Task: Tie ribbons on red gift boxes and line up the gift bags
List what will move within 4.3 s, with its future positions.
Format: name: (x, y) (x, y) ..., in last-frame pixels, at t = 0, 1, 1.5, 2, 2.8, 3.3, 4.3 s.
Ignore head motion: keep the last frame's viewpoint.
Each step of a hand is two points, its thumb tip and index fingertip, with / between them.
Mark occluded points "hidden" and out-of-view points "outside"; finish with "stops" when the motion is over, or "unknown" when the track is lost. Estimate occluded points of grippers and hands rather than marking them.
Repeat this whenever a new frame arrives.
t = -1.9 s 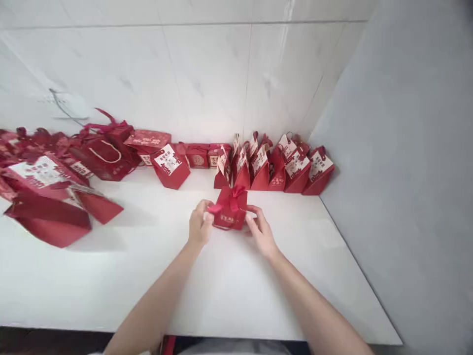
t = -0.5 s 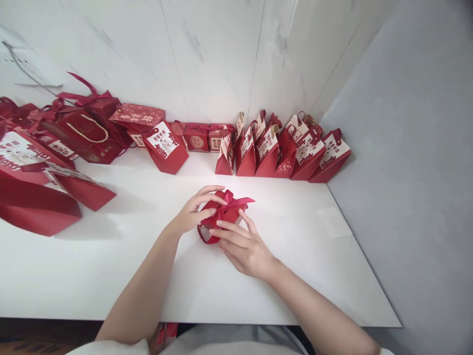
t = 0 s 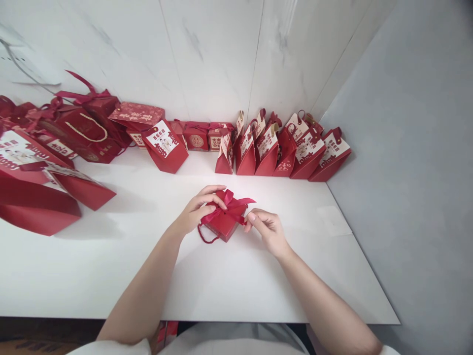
left hand: (217, 205)/(225, 210) (226, 211)/(229, 193) (229, 211)/(229, 194) (229, 211)/(231, 195) (203, 208)/(209, 193) (215, 209)/(210, 216) (220, 194)/(229, 196)
right hand: (250, 214)/(247, 233) (263, 202)/(265, 223) (257, 205)/(258, 203) (256, 202)/(259, 216) (250, 226)/(251, 239) (240, 220)/(233, 200) (241, 219)/(234, 202)

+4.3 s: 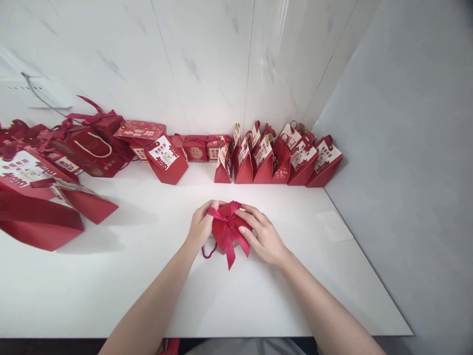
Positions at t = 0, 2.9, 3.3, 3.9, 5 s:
red gift box with ribbon bow and cord handles: (228, 226) (229, 220) (226, 218) (232, 216) (242, 204)
left hand: (220, 202)/(228, 205) (217, 213)/(217, 207) (211, 230)/(214, 199) (228, 227)/(223, 197) (233, 216)/(230, 199)

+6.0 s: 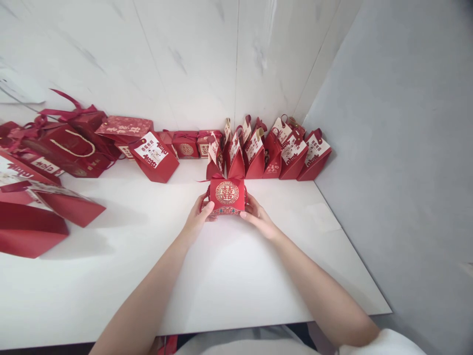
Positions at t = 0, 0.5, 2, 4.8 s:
red gift box with ribbon bow and cord handles: (227, 196) (229, 192) (197, 184) hidden
left hand: (213, 200)/(212, 194) (232, 215)/(214, 190) (179, 194)/(209, 190) unknown
right hand: (241, 213)/(239, 189) (231, 222)/(252, 186) (247, 206)/(246, 201) (253, 203)/(243, 191)

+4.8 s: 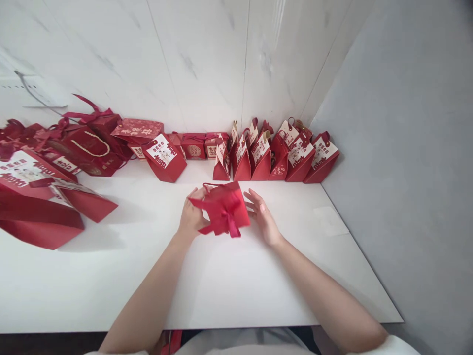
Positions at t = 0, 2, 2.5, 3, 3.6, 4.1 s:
right hand: (259, 203)/(250, 191) (256, 213)/(249, 202) (280, 190)/(271, 191) (301, 191)/(295, 181) (271, 199)/(271, 188) unknown

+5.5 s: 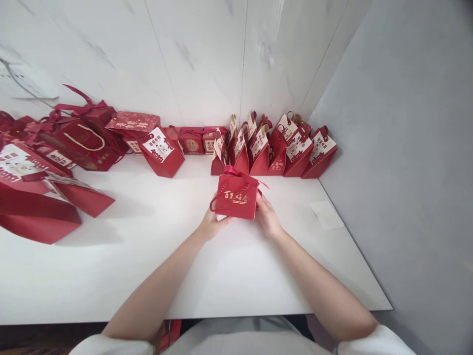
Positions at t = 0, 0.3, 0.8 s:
red gift box with ribbon bow and cord handles: (237, 195) (235, 186) (238, 194)
left hand: (235, 216)/(233, 193) (230, 207)/(215, 182) (222, 205)/(215, 198)

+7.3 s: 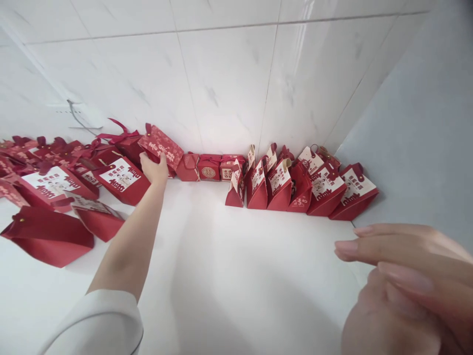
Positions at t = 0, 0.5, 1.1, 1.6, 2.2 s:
red floral-patterned gift bag: (162, 149) (137, 194) (139, 187) stops
small red box with square gold emblem: (230, 169) (230, 169) (230, 169) (233, 164) (234, 150)
left hand: (162, 156)/(149, 154) (141, 192)/(123, 186) (227, 170)/(223, 154) (228, 175)/(225, 155) (233, 163)/(224, 142)

